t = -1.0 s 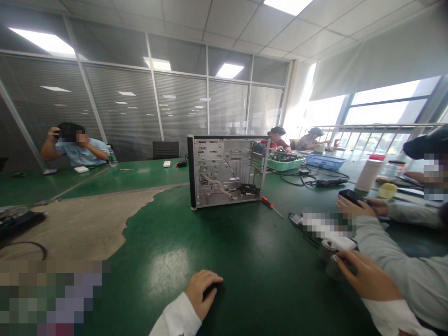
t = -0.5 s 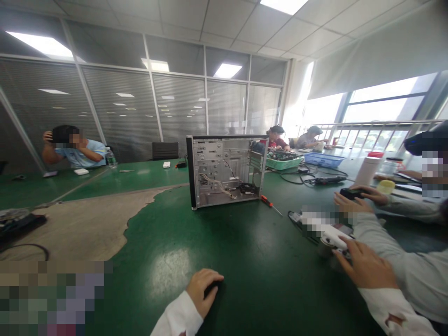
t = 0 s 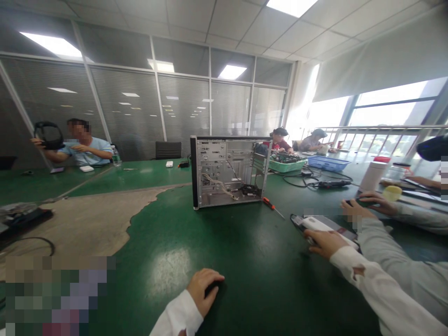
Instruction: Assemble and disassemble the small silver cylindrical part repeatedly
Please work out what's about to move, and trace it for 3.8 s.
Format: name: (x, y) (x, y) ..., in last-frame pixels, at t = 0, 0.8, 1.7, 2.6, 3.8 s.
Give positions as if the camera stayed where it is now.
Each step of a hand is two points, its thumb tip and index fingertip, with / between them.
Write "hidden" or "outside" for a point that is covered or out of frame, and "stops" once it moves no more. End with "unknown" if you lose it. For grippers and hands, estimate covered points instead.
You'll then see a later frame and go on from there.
small silver cylinder: (313, 245) (202, 256) (205, 255) (199, 251) (211, 254)
left hand: (216, 288)/(224, 281) (201, 268)/(195, 246) (205, 262)/(205, 249) (195, 248)/(194, 244) (199, 247)/(203, 253)
right hand: (313, 245)/(306, 238) (211, 266)/(204, 240) (216, 264)/(208, 242) (213, 265)/(207, 243) (213, 263)/(210, 248)

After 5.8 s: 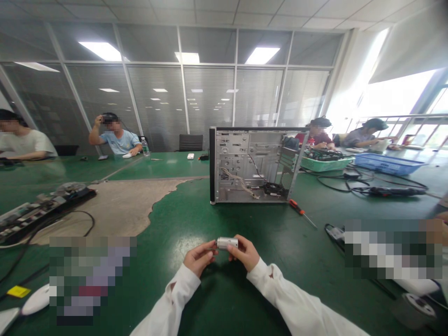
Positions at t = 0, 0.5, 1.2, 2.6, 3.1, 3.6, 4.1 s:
small silver cylinder: (227, 244) (223, 254) (221, 256) (219, 252) (220, 251) (212, 248) (211, 248)
tiny dark metal insert: hidden hidden hidden hidden (222, 238) (238, 246) (234, 247)
left hand: (214, 254)/(214, 244) (218, 264)/(216, 244) (218, 265)/(216, 246) (220, 266)/(217, 240) (219, 261)/(215, 237) (207, 260)/(204, 237) (206, 260)/(205, 239)
right hand: (228, 247)/(232, 248) (227, 263)/(222, 250) (226, 267)/(221, 245) (226, 249)/(221, 243) (227, 242)/(223, 240) (243, 252)/(238, 245) (241, 249)/(233, 249)

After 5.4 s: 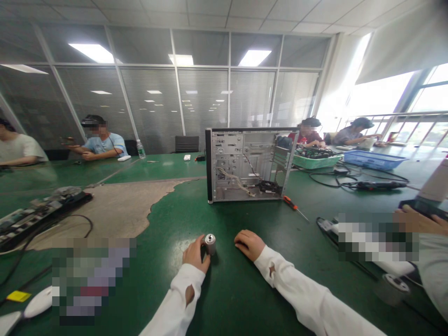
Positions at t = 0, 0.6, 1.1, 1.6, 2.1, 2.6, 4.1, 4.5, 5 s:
small silver cylinder: (210, 245) (210, 245) (210, 245) (211, 246) (229, 263) (308, 246) (334, 253) stops
tiny dark metal insert: (235, 244) (237, 243) (237, 243) (237, 243) (237, 243) (237, 243) (333, 238) hidden hidden
left hand: (206, 257)/(204, 237) (205, 257)/(204, 237) (206, 257)/(205, 238) (203, 260)/(207, 242) (222, 270)/(229, 261) (219, 266)/(226, 254) (218, 266)/(224, 250) stops
right hand: (238, 245)/(235, 244) (253, 240)/(244, 236) (253, 240)/(244, 236) (253, 239)/(244, 232) (234, 268)/(224, 254) (306, 242)/(308, 241) (334, 238)/(333, 237) (336, 242)/(339, 243) (340, 244)/(342, 242)

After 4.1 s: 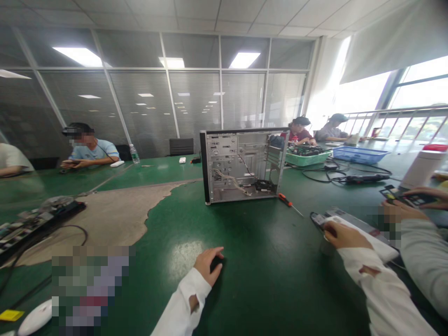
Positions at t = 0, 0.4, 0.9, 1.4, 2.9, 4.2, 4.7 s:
small silver cylinder: (378, 274) (378, 274) (378, 274) (378, 274) (225, 247) (224, 246) (223, 249)
left hand: (218, 266)/(224, 251) (218, 266)/(224, 251) (219, 266)/(224, 251) (218, 266)/(223, 250) (221, 256)/(226, 247) (220, 264)/(221, 239) (227, 271)/(219, 241)
right hand: (327, 231)/(326, 230) (329, 235)/(331, 236) (332, 237)/(334, 234) (364, 266)/(362, 255) (229, 259)/(221, 234) (223, 260)/(222, 247) (222, 261)/(226, 258)

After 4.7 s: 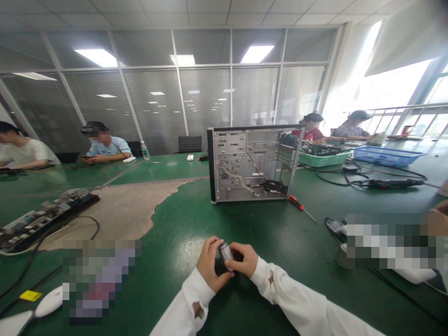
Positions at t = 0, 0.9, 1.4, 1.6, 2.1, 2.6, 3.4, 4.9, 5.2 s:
small silver cylinder: (226, 253) (225, 253) (226, 253) (227, 255) (227, 255) (226, 254) (229, 260) (215, 247) (226, 253)
left hand: (231, 274)/(223, 242) (228, 267)/(219, 239) (224, 268)/(221, 241) (224, 268)/(222, 240) (227, 270)/(222, 241) (223, 267)/(221, 241) (229, 277)/(226, 245) (222, 257)/(207, 237) (226, 263)/(225, 244)
right hand: (226, 263)/(230, 260) (231, 253)/(228, 245) (232, 252)/(225, 247) (232, 256)/(226, 246) (230, 261)/(228, 243) (232, 251)/(226, 244) (231, 262)/(226, 242) (231, 251)/(225, 241) (226, 265)/(222, 249)

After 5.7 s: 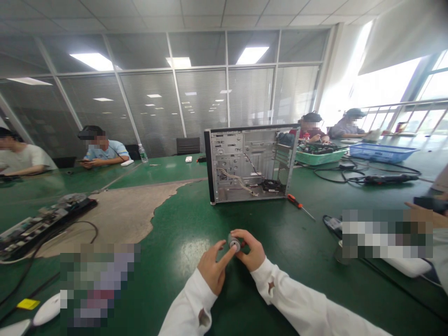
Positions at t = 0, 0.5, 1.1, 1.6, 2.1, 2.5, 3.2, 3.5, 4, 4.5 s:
small silver cylinder: (234, 245) (231, 248) (226, 253) (225, 254) (226, 255) (226, 255) (226, 256) (226, 254) (287, 261) hidden
tiny dark metal insert: hidden hidden hidden hidden (231, 239) (245, 249) stops
left hand: (220, 266)/(234, 249) (223, 267)/(233, 248) (225, 265)/(222, 241) (225, 266)/(223, 242) (223, 265)/(221, 241) (223, 264)/(221, 241) (221, 268)/(222, 251) stops
right hand: (235, 250)/(232, 237) (231, 255)/(229, 242) (233, 257)/(227, 242) (229, 252)/(225, 248) (236, 243)/(232, 241) (251, 253)/(246, 248) (267, 242)/(255, 231) (232, 265)/(231, 238) (291, 267)/(296, 244) unknown

